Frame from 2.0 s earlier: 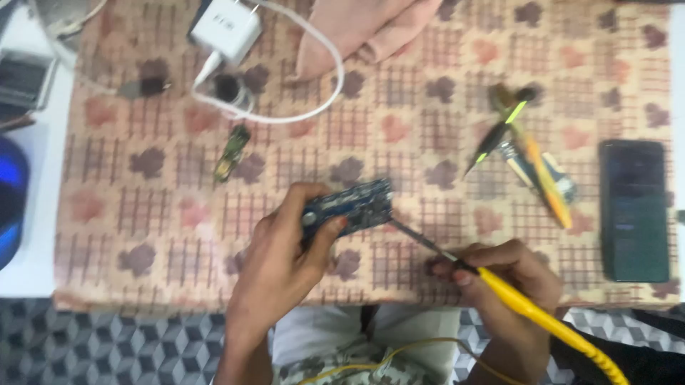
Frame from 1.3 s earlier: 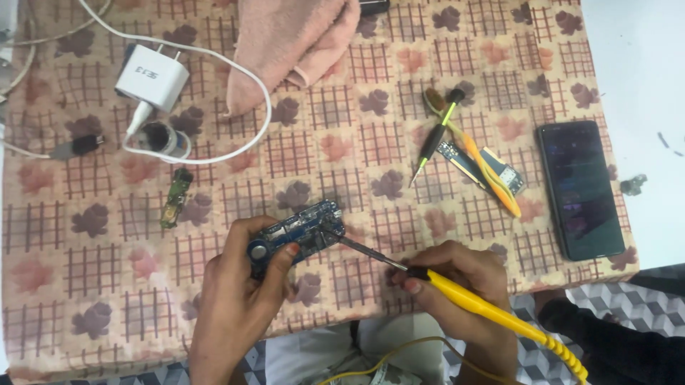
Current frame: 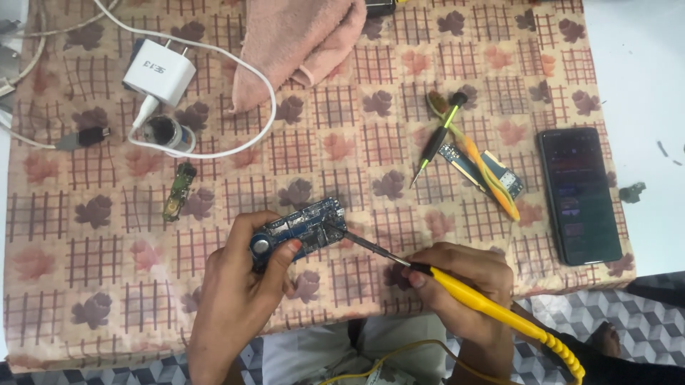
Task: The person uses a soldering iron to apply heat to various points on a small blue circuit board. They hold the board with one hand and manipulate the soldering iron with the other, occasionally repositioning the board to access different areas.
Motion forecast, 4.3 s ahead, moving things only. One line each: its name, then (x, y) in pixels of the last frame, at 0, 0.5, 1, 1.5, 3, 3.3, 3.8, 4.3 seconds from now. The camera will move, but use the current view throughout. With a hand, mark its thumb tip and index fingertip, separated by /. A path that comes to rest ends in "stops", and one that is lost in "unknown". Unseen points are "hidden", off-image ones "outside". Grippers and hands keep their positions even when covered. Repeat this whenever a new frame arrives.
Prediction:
blue circuit board with round silver part: (299, 232) (300, 229) (296, 229) (297, 229) (293, 217) (291, 217) (296, 223) (297, 226)
left hand: (293, 242)/(281, 219) (297, 239)/(285, 213) (291, 240)/(276, 215) (289, 243)/(276, 216) (289, 227)/(272, 206) (287, 228)/(270, 205) (292, 232)/(275, 208) (291, 234)/(277, 209)
right hand: (416, 275)/(412, 261) (422, 270)/(420, 249) (421, 269)/(418, 247) (415, 279)/(412, 251) (413, 264)/(412, 253) (417, 259)/(418, 248) (420, 268)/(420, 254) (422, 264)/(422, 253)

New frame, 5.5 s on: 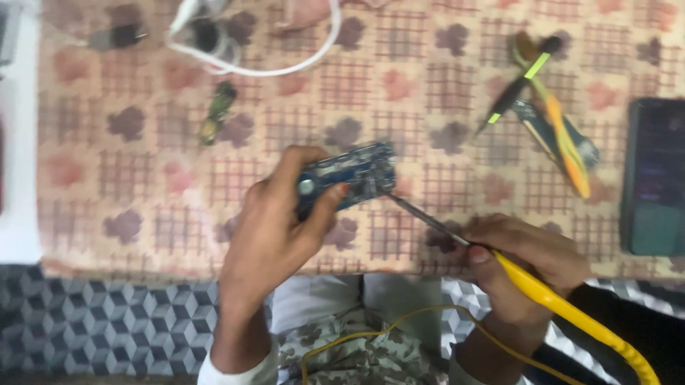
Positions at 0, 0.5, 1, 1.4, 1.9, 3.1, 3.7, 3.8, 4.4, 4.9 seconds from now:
yellow soldering iron: (518, 275) (519, 268) (527, 277) (675, 337) outside outside outside outside outside outside
left hand: (337, 188)/(324, 157) (342, 187)/(326, 165) (338, 187)/(324, 164) (343, 188)/(329, 165) (348, 190)/(332, 165) (339, 195)/(321, 172) (342, 194)/(324, 170) (342, 193)/(325, 169) (341, 193)/(322, 171) (340, 193)/(318, 169)
right hand: (468, 244)/(469, 233) (473, 251)/(473, 236) (474, 259)/(498, 237) (625, 283)/outside outside outside outside outside outside outside

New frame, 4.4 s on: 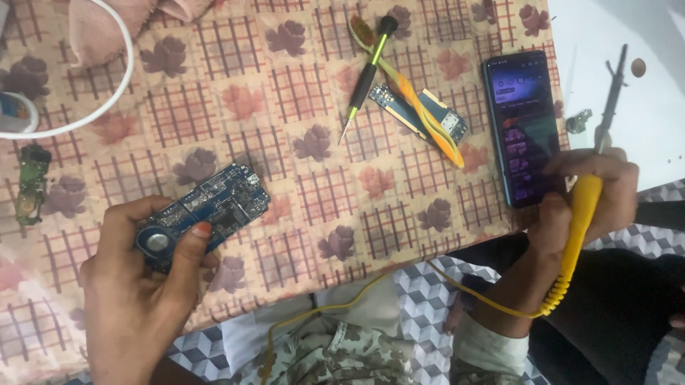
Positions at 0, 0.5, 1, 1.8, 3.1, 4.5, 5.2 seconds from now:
blue circuit board with round silver part: (202, 216) (208, 214) (207, 216) (208, 213) (215, 213) (220, 215) (220, 208)
yellow soldering iron: (585, 198) (594, 203) (588, 200) (596, 210) (594, 130) (582, 121) (643, 123)
black smartphone: (524, 128) (524, 128) (524, 128) (524, 128) (527, 130) (531, 131) (540, 119)
left hand: (200, 226)/(172, 207) (203, 225)/(172, 205) (205, 228)/(176, 211) (206, 227)/(180, 209) (210, 226)/(187, 204) (216, 231)/(192, 206) (216, 222)/(193, 200)
right hand: (562, 187)/(574, 163) (569, 192)/(589, 168) (566, 187)/(579, 166) (579, 203)/(588, 176) (514, 128)/(591, 99) (501, 119)/(578, 92) (561, 116)/(633, 97)

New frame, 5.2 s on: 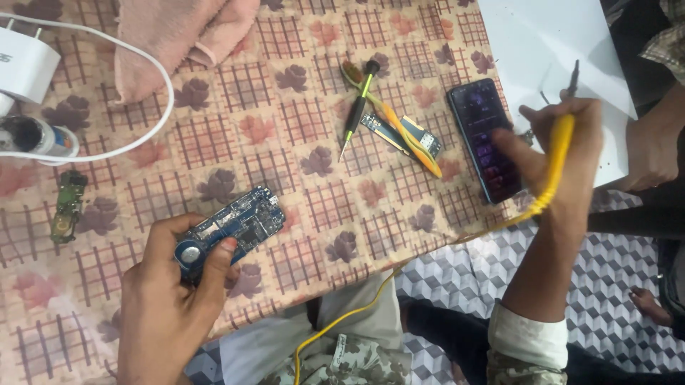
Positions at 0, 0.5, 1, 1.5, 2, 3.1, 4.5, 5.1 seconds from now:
blue circuit board with round silver part: (229, 233) (226, 237) (236, 235) (233, 236) (211, 250) (220, 246) (248, 230) (249, 234)
yellow soldering iron: (561, 137) (513, 131) (524, 131) (577, 235) (395, 252) (386, 260) (511, 131) (519, 124)
black smartphone: (488, 140) (482, 143) (487, 139) (468, 150) (468, 150) hidden (481, 143) (487, 142)
left hand: (227, 245)/(204, 228) (225, 248)/(204, 230) (232, 248)/(212, 230) (230, 246)/(209, 232) (188, 253)/(183, 233) (195, 252)/(185, 236) (230, 231)/(223, 224) (232, 235)/(225, 229)
right hand: (503, 136)/(550, 119) (456, 136)/(515, 112) (467, 136)/(525, 112) (577, 208)/(581, 193) (366, 248)/(372, 236) (360, 262)/(361, 250) (463, 136)/(508, 121) (464, 135)/(514, 113)

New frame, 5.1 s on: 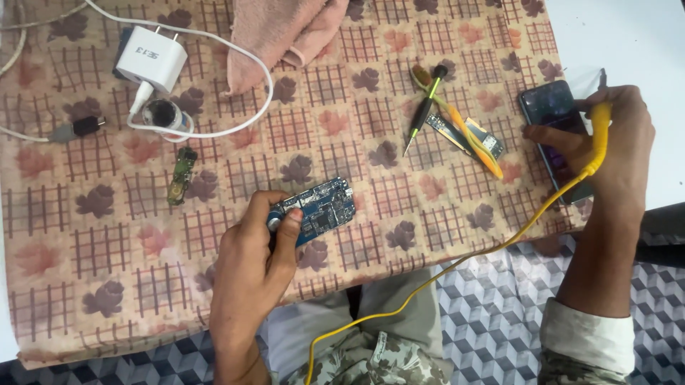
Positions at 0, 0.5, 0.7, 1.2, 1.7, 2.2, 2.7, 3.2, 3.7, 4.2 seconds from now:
blue circuit board with round silver part: (310, 212) (304, 211) (306, 213) (305, 213) (301, 214) (297, 213) (293, 212) (286, 215) stops
yellow soldering iron: (600, 122) (605, 123) (617, 121) (608, 125) (611, 118) (489, 223) (460, 235) (453, 247) (441, 252) (442, 251)
black smartphone: (560, 141) (564, 143) (575, 142) (571, 144) (573, 137) (571, 129) (571, 129) hidden hidden hidden
left hand: (296, 210)/(290, 206) (287, 211)/(283, 205) (289, 212)/(285, 206) (289, 212)/(285, 207) (288, 209)/(282, 203) (289, 212)/(282, 208) (288, 212)/(281, 201) (273, 215)/(263, 199) stops
right hand: (532, 133)/(595, 110) (544, 133)/(602, 113) (552, 128)/(610, 109) (548, 137)/(604, 114) (552, 126)/(617, 99) (543, 207)/(459, 215) (440, 239)/(440, 225) (428, 241)/(427, 237) (416, 248)/(412, 237) (414, 249)/(410, 240)

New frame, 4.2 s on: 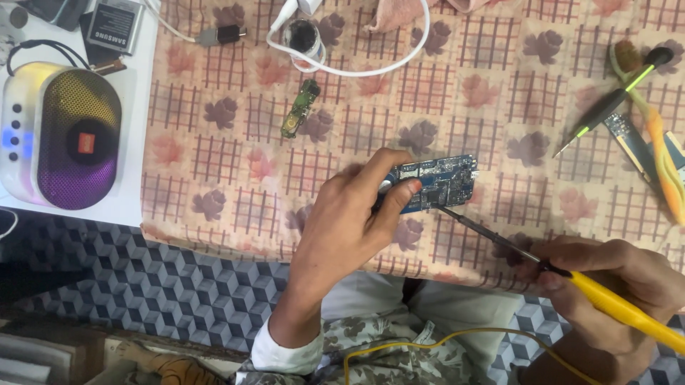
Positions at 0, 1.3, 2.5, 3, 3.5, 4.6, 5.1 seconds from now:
blue circuit board with round silver part: (427, 184) (422, 173) (422, 173) (422, 173) (417, 171) (423, 185) (430, 187)
yellow soldering iron: (599, 294) (573, 284) (572, 281) (578, 288) (585, 280) (591, 280) (588, 285)
portable speaker with colored lights: (61, 136) (61, 136) (65, 151) (44, 156) stops
left hand: (412, 183)/(406, 161) (172, 166)/(77, 151) (140, 185)/outside (293, 210)/(197, 189) (401, 211)/(382, 166) (406, 195)/(387, 194) (406, 192)/(397, 195)
right hand: (558, 274)/(558, 262) (537, 254)/(533, 240) (539, 255)/(538, 237) (541, 255)/(541, 238) (555, 253)/(557, 241) (544, 261)/(533, 245) (534, 266)/(524, 255)

